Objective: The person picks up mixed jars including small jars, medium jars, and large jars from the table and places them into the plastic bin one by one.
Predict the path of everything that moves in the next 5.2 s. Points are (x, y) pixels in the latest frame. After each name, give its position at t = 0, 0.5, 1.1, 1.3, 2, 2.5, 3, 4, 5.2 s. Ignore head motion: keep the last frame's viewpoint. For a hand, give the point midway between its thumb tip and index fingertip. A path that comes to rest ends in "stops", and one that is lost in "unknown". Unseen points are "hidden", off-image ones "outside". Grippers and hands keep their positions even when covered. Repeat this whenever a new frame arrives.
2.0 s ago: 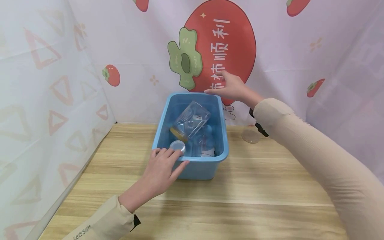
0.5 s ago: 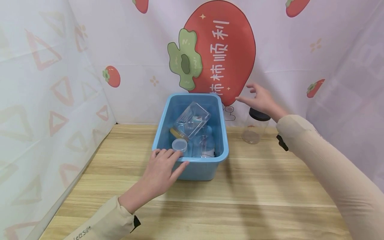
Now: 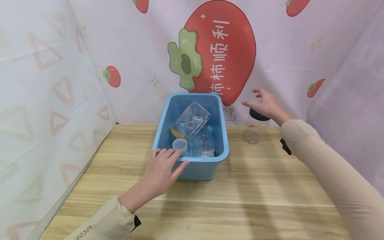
clear plastic jar with black lid: (256, 125) (256, 125) (256, 125) (256, 123) (255, 123) (255, 123) (255, 123) (258, 123) (265, 122)
right hand: (249, 96) (255, 101) (261, 105) (262, 106) (262, 108) (263, 109) (262, 110) (263, 108) (262, 106)

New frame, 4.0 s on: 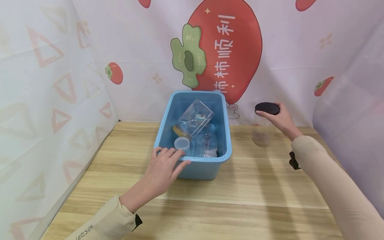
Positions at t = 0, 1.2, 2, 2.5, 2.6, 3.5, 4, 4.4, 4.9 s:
clear plastic jar with black lid: (264, 123) (271, 122) (270, 118) (264, 115) (264, 114) (256, 108) (251, 105) (246, 102) (240, 100)
right hand: (268, 107) (268, 105) (266, 99) (259, 97) (258, 96) (249, 89) (242, 87) (237, 84) (230, 81)

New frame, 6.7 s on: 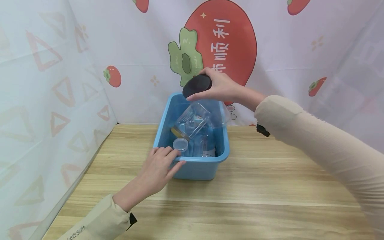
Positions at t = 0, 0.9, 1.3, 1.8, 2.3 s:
clear plastic jar with black lid: (208, 103) (200, 112) (199, 115) (199, 118) (181, 134)
right hand: (195, 88) (184, 100) (184, 103) (184, 105) unknown

